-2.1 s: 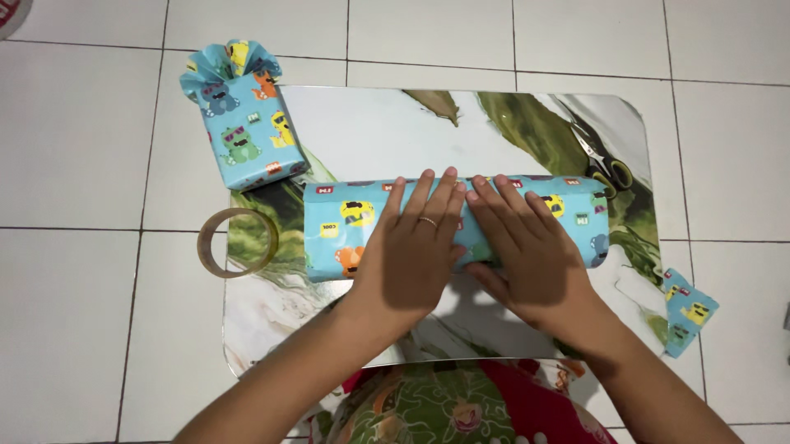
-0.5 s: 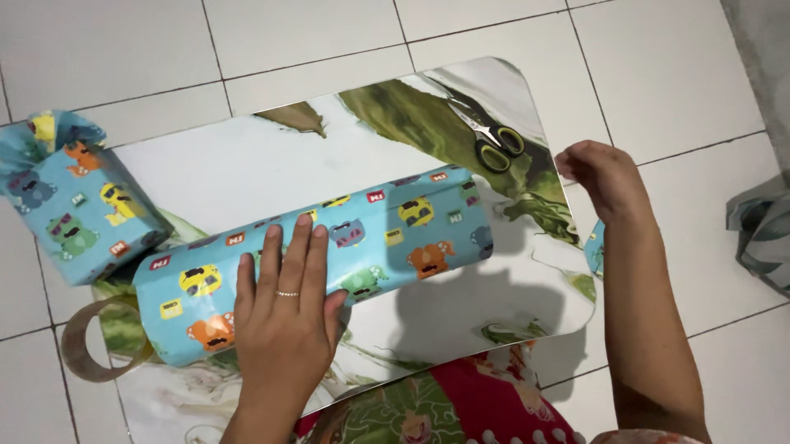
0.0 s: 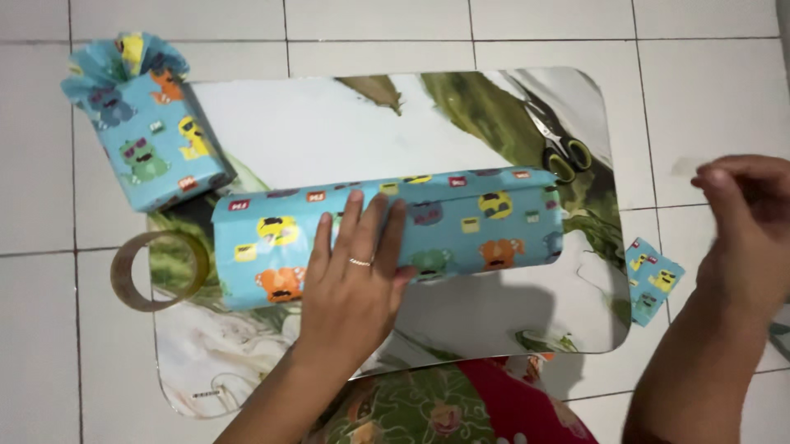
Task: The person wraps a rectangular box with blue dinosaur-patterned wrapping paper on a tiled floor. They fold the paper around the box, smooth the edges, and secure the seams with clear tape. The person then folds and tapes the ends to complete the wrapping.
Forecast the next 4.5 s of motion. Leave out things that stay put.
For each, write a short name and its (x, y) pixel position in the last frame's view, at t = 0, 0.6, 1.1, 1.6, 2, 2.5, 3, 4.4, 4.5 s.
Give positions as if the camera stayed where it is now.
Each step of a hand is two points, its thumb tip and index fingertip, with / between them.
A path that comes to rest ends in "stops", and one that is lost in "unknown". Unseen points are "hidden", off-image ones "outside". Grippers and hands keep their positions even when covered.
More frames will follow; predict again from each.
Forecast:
long box in blue dinosaur wrapping paper: (388, 234) (380, 231) (377, 234) (384, 236) (380, 234) (375, 234) (374, 234) (375, 193) (377, 191)
small strip of clear tape: (686, 169) (424, 208) (417, 207) (419, 209) (415, 204) hidden hidden hidden hidden
left hand: (408, 271)/(395, 208) (411, 265)/(377, 207) (398, 250)/(384, 205) (416, 259)/(389, 198) (416, 260)/(387, 197) (413, 262)/(389, 197) (399, 262)/(380, 202) (369, 252)/(400, 127) (371, 246)/(402, 131)
right hand: (707, 177)/(712, 177) (442, 207)/(442, 201) (429, 205)/(430, 202) (430, 202)/(430, 203) (422, 192)/(432, 199) (468, 179)/(492, 179) (386, 271)/(405, 189) (493, 239)/(528, 189) (481, 236)/(518, 189)

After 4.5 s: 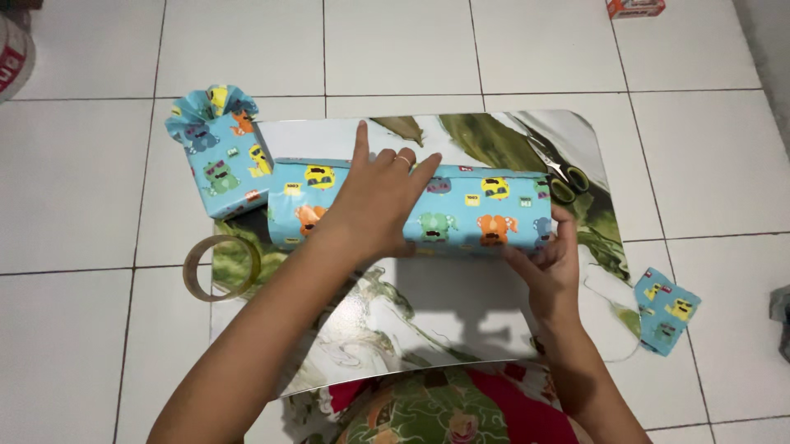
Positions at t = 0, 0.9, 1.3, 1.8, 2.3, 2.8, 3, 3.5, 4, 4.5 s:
long box in blue dinosaur wrapping paper: (412, 208) (488, 242) (543, 278) (524, 231) (542, 267) (497, 257) (472, 241) (456, 209) (444, 189) (393, 105)
left hand: (408, 253)/(434, 155) (428, 249)/(382, 186) (467, 340)/(428, 204) (493, 350)/(391, 197) (479, 365)/(452, 272) (436, 292)/(429, 261) (446, 241)/(451, 237) (437, 234)/(445, 192) (431, 230)/(438, 164) (423, 181)/(288, 38)
right hand: (504, 250)/(535, 208) (635, 263)/(682, 220) (528, 279)/(544, 206) (548, 322)/(565, 221) (515, 314)/(555, 239) (487, 240)/(544, 212) (474, 218)/(514, 212) (464, 210)/(485, 194) (472, 226)/(460, 173) (455, 227)/(484, 85)

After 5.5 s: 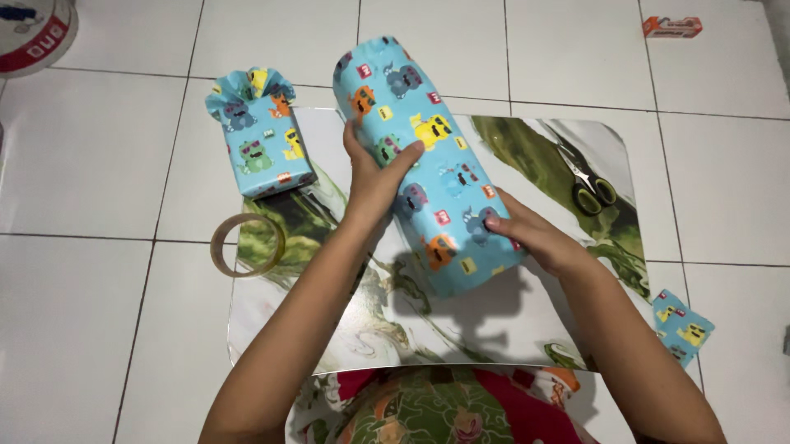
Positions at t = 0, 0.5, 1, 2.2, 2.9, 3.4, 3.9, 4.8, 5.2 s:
long box in blue dinosaur wrapping paper: (427, 166) (411, 156) (408, 163) (416, 160) (422, 155) (422, 153) (413, 156) (398, 136) (400, 136)
left hand: (419, 144)/(354, 120) (384, 257)/(392, 171) (403, 274)/(425, 182) (446, 276)/(420, 215) (485, 270)/(487, 231) (483, 270)/(490, 232) (421, 214)/(409, 153) (424, 219)/(421, 156) (425, 211)/(421, 162)
right hand: (494, 219)/(479, 187) (482, 220)/(480, 161) (460, 240)/(448, 152) (489, 247)/(489, 229) (443, 311)/(446, 268) (444, 304)/(450, 267) (519, 255)/(517, 244) (445, 225)/(433, 163) (440, 222)/(434, 168)

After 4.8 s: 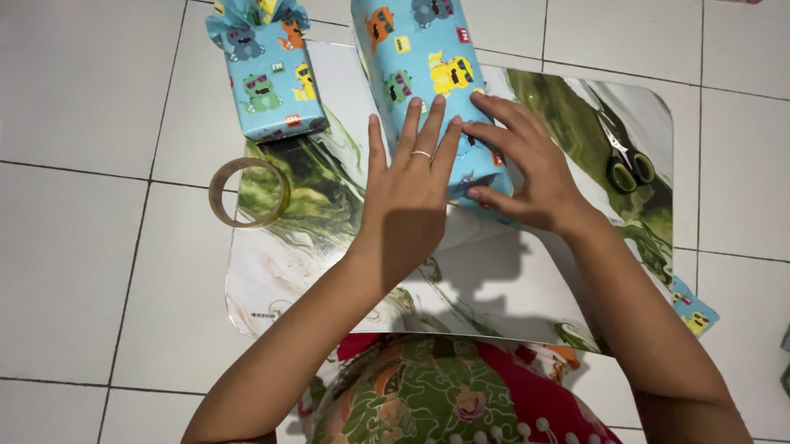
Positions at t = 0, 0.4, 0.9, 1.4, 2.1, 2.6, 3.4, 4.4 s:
long box in blue dinosaur wrapping paper: (430, 89) (431, 89) (430, 86) (435, 94) (415, 82) (431, 74) (431, 74) (424, 77)
left hand: (448, 188)/(454, 114) (450, 178)/(452, 122) (435, 176)/(450, 123) (489, 176)/(518, 122) (511, 147)/(524, 121) (513, 136)/(521, 129) (506, 140)/(521, 129) (494, 142)/(515, 130)
right hand: (472, 195)/(467, 125) (466, 191)/(467, 130) (497, 204)/(523, 180) (497, 188)/(514, 199) (519, 149)/(530, 140) (505, 160)/(512, 157) (531, 178)/(543, 139) (482, 218)/(491, 182)

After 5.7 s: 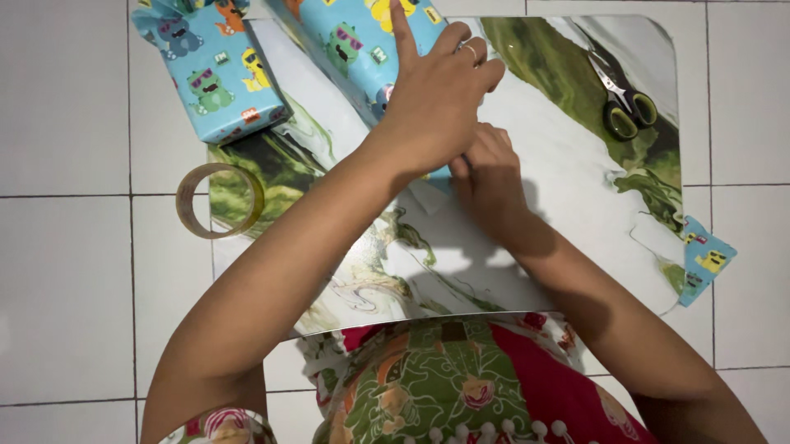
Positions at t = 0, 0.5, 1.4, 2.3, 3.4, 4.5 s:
left hand: (471, 99)/(481, 89) (421, 152)/(500, 78) (429, 127)/(495, 80) (466, 122)/(486, 73) (459, 151)/(508, 82) (450, 143)/(502, 85)
right hand: (451, 153)/(447, 139) (441, 146)/(447, 139) (425, 219)/(426, 199) (438, 156)/(456, 133) (468, 196)/(446, 183) (486, 219)/(446, 190)

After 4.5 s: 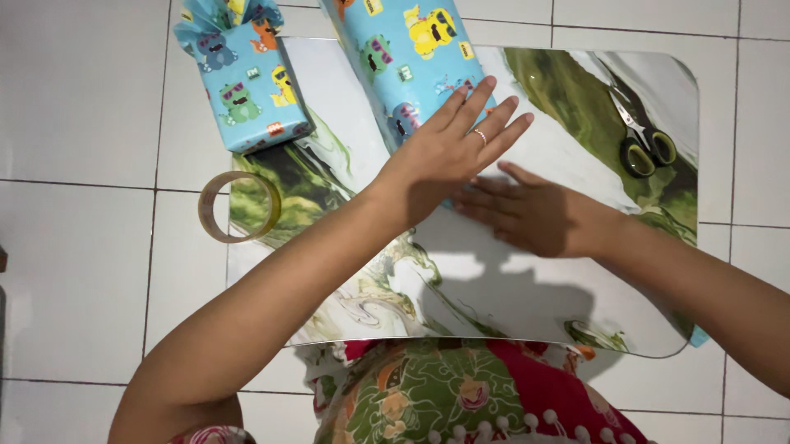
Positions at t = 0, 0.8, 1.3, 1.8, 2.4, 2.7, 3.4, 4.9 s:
long box in blue dinosaur wrapping paper: (412, 69) (414, 68) (410, 68) (407, 69) (422, 86) (420, 98) (412, 85) (411, 69)
left hand: (468, 160)/(522, 109) (467, 155)/(522, 109) (467, 163)/(516, 110) (469, 155)/(520, 106) (456, 215)/(502, 153) (466, 233)/(505, 149) (460, 192)/(487, 165) (449, 187)/(457, 127)
right hand: (498, 235)/(461, 204) (491, 240)/(452, 207) (494, 211)/(468, 200) (481, 199)/(471, 191) (479, 206)/(478, 203) (480, 206)/(486, 211) (490, 180)/(513, 171) (449, 89)/(447, 58)

